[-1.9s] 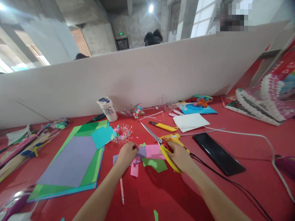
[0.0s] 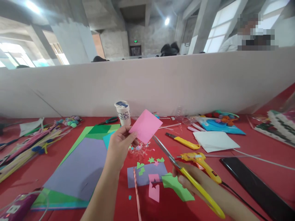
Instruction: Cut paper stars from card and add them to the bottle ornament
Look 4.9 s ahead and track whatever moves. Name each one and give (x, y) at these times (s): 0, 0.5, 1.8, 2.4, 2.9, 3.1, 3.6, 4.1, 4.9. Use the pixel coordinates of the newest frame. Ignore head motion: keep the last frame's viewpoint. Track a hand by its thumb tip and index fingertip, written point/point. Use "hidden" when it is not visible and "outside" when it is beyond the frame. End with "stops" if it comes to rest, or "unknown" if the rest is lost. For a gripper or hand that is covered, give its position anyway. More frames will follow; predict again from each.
yellow-handled scissors: (182, 170) (180, 169) (188, 171) (205, 163) (233, 159) (222, 157) (214, 155) (190, 175) (193, 179)
pink card piece: (146, 126) (152, 131) (169, 142) (179, 163) (197, 165) (188, 157) (181, 150) (153, 134) (156, 138)
left hand: (138, 132)/(138, 132) (143, 135)/(143, 135) (165, 142)/(164, 148) (180, 163)/(181, 168) (197, 173)/(198, 176) (187, 160)/(181, 166) (179, 151)/(176, 157) (153, 137)/(150, 143) (158, 143)/(155, 147)
right hand: (173, 177)/(180, 183) (172, 169)/(178, 181) (176, 177)/(187, 184) (189, 163)/(193, 181) (199, 156)/(205, 169) (192, 157)/(204, 175) (193, 153)/(202, 172) (180, 186)/(188, 187) (181, 189)/(192, 193)

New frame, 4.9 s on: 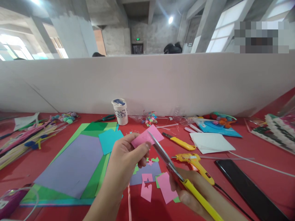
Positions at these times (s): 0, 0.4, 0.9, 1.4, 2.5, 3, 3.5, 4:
right hand: (170, 191)/(182, 195) (169, 187)/(180, 193) (172, 182)/(178, 192) unknown

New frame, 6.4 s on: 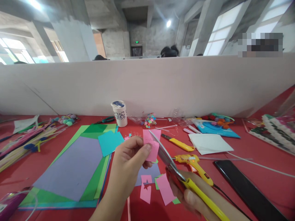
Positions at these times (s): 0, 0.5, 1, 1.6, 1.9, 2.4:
pink card piece: (151, 144) (153, 144) (153, 145) (153, 144) (152, 144) (142, 135)
left hand: (151, 145)/(148, 157) (152, 143)/(149, 157) (152, 145)/(150, 158) (152, 144)/(150, 156) (152, 144)/(147, 157) (145, 137)/(142, 145)
right hand: (184, 189)/(186, 198) (178, 187)/(185, 198) (181, 185)/(183, 196) (170, 189)/(181, 194) (175, 184)/(182, 196) (165, 181)/(180, 188)

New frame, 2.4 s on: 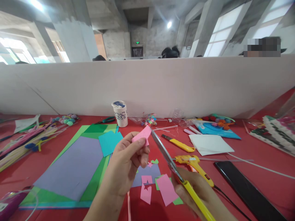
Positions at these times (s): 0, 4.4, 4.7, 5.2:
pink card piece: (143, 136) (140, 138) (140, 140) (146, 143)
left hand: (146, 137)/(143, 145) (138, 138)/(139, 141) (142, 141)/(140, 147) (148, 143)/(146, 151)
right hand: (166, 182)/(181, 189) (178, 191)/(179, 202) (180, 193)/(188, 198) (177, 189)/(183, 200)

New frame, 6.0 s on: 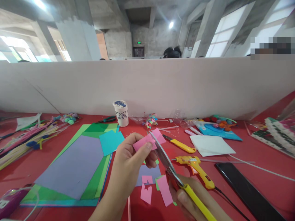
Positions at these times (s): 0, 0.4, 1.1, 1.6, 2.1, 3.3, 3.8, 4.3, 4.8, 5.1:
yellow-handled scissors: (183, 185) (188, 181) (195, 174) (213, 166) (214, 167) (186, 186) stops
pink card piece: (148, 141) (148, 141) (167, 161) (182, 162) (183, 158) (149, 133) stops
left hand: (152, 141)/(150, 149) (152, 142)/(150, 150) (166, 169)/(167, 171) (185, 179)/(185, 181) (182, 165)/(177, 171) (148, 143)/(148, 148) stops

